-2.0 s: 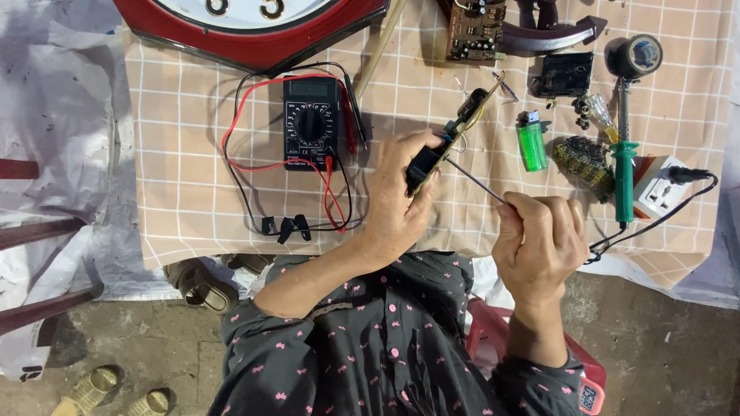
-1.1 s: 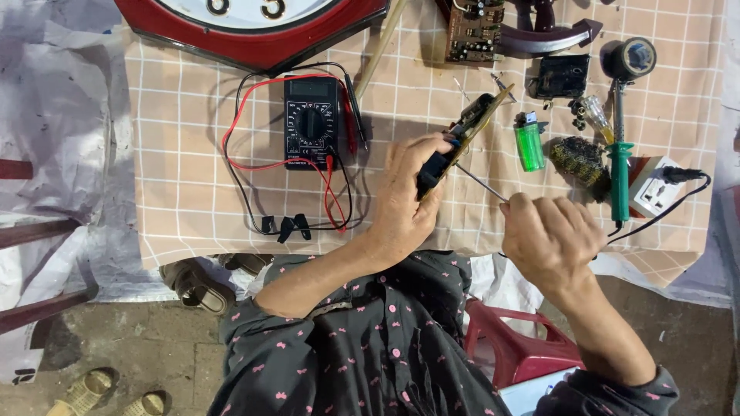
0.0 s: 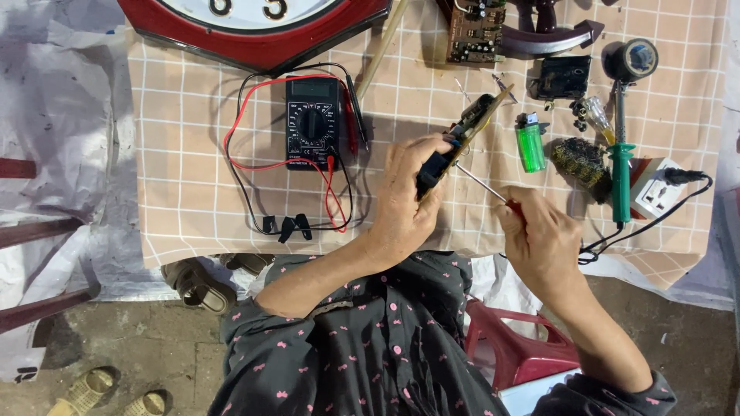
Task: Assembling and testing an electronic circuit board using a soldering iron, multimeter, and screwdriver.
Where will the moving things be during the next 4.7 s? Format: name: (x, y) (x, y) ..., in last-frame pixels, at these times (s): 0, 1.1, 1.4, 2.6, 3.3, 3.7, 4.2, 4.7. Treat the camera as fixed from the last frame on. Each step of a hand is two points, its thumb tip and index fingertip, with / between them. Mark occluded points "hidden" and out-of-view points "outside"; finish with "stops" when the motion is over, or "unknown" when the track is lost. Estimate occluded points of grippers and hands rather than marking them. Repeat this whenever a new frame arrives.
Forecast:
red-handled screwdriver: (505, 201) (504, 208) (515, 207) (514, 204) (524, 207) (509, 199) (511, 174) (479, 179)
left hand: (440, 174)/(446, 146) (437, 177)/(444, 150) (434, 179)/(443, 148) (427, 183)/(444, 151) (432, 181)/(445, 153) (436, 176)/(442, 147) (435, 171)/(438, 144) (421, 176)/(436, 139)
right hand: (504, 209)/(503, 200) (513, 219)/(496, 224) (518, 211)/(527, 201) (534, 217)/(516, 193) (549, 208)/(534, 188) (522, 209)/(519, 200) (476, 176)/(484, 168) (441, 164)/(460, 158)

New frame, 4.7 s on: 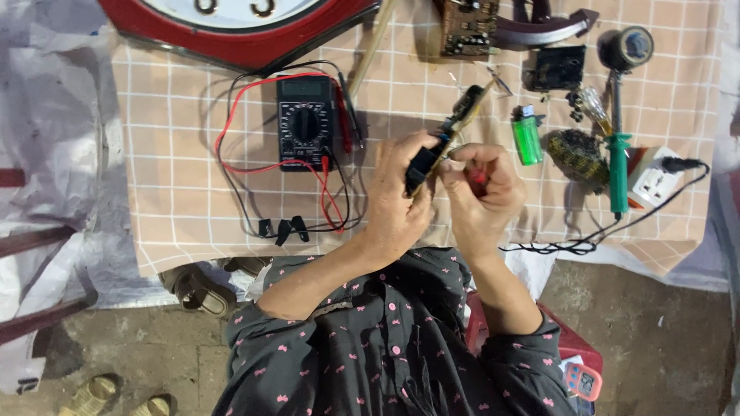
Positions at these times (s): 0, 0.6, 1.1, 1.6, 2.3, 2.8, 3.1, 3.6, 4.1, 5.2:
green circuit board: (449, 135) (448, 137) (454, 137) (433, 134) (395, 128) (391, 124) (391, 128) (390, 126) (390, 122) (389, 129)
red-handled screwdriver: (479, 176) (470, 171) (475, 167) (540, 154) outside (734, 169) (729, 161) outside hidden (478, 180)
left hand: (419, 174)/(434, 136) (432, 168)/(433, 137) (437, 167)/(438, 143) (423, 163)/(418, 138) (371, 142)/(353, 114) (365, 139)/(343, 111) (366, 139)/(346, 112) (367, 143)/(346, 114) (365, 139)/(346, 115) (374, 154)/(349, 111)
right hand: (440, 161)/(459, 155) (451, 160)/(453, 152) (455, 159)/(448, 172) (527, 153)/(518, 151) outside (724, 171)/(722, 182) (717, 162)/(715, 172) outside unknown

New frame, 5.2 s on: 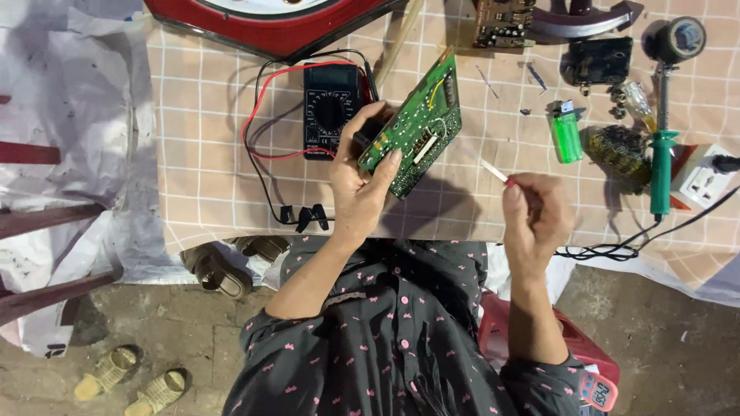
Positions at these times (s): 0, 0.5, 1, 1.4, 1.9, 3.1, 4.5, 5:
green circuit board: (419, 125) (412, 121) (412, 124) (419, 124) (433, 119) (464, 128) (493, 140) (500, 146)
red-handled screwdriver: (505, 180) (447, 193) (442, 193) (451, 197) (467, 216) (511, 222) (545, 239) (523, 211)
left hand: (402, 150)/(379, 106) (400, 146)/(381, 101) (394, 146)/(377, 103) (400, 149)/(385, 104) (416, 154)/(403, 105) (434, 177)/(444, 125) (461, 189)/(481, 136) (478, 188)/(486, 140)
right hand: (512, 186)/(512, 180) (453, 202)/(455, 192) (446, 200)/(449, 190) (456, 201)/(457, 194) (481, 233)/(476, 217) (514, 220)/(518, 216) (534, 233)/(539, 227) (472, 203)/(483, 195)

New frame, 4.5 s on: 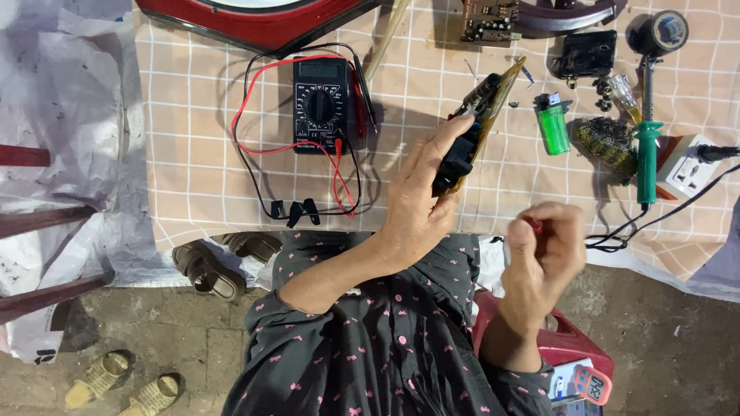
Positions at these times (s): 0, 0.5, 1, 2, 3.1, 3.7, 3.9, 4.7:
green circuit board: (478, 125) (484, 129) (484, 133) (478, 133) (460, 128) (467, 127) (467, 128) (458, 105)
red-handled screwdriver: (532, 224) (509, 196) (508, 198) (499, 203) (500, 202) (495, 199) (495, 200) (517, 172)
left hand: (448, 177)/(465, 120) (464, 173)/(469, 122) (462, 180)/(465, 125) (466, 184)/(459, 117) (444, 177)/(425, 171) (446, 183)/(430, 181) (453, 183)/(437, 177) (436, 163)/(422, 147)
right hand: (521, 219)/(527, 213) (459, 189)/(470, 181) (451, 195)/(465, 190) (446, 194)/(455, 188) (459, 185)/(460, 178) (449, 184)/(456, 179) (448, 182)/(456, 183) (500, 181)/(505, 155)

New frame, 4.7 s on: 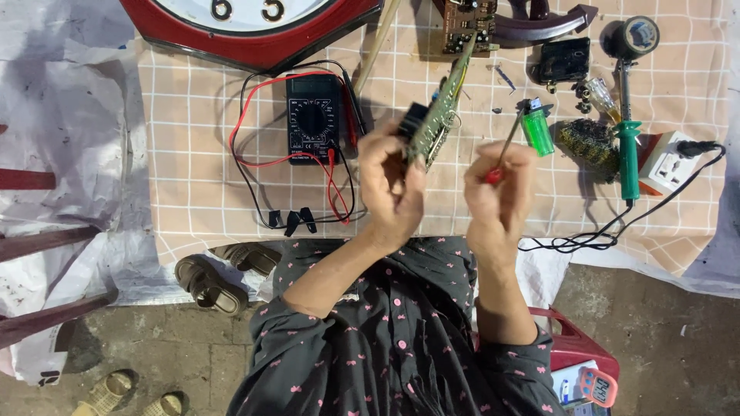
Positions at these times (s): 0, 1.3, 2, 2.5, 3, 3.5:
green circuit board: (438, 109) (426, 96) (430, 98) (435, 101) (445, 101) (451, 102)
red-handled screwdriver: (497, 169) (485, 191) (495, 171) (501, 172) (506, 176) (508, 180)
left hand: (421, 164)/(407, 149) (412, 150)/(398, 139) (419, 158)/(404, 143) (426, 160)/(412, 147) stops
right hand: (482, 178)/(486, 154) (504, 194)/(508, 196) (509, 175)/(519, 168) (512, 173)/(516, 167) (514, 180)/(512, 174) (511, 183)/(509, 175)

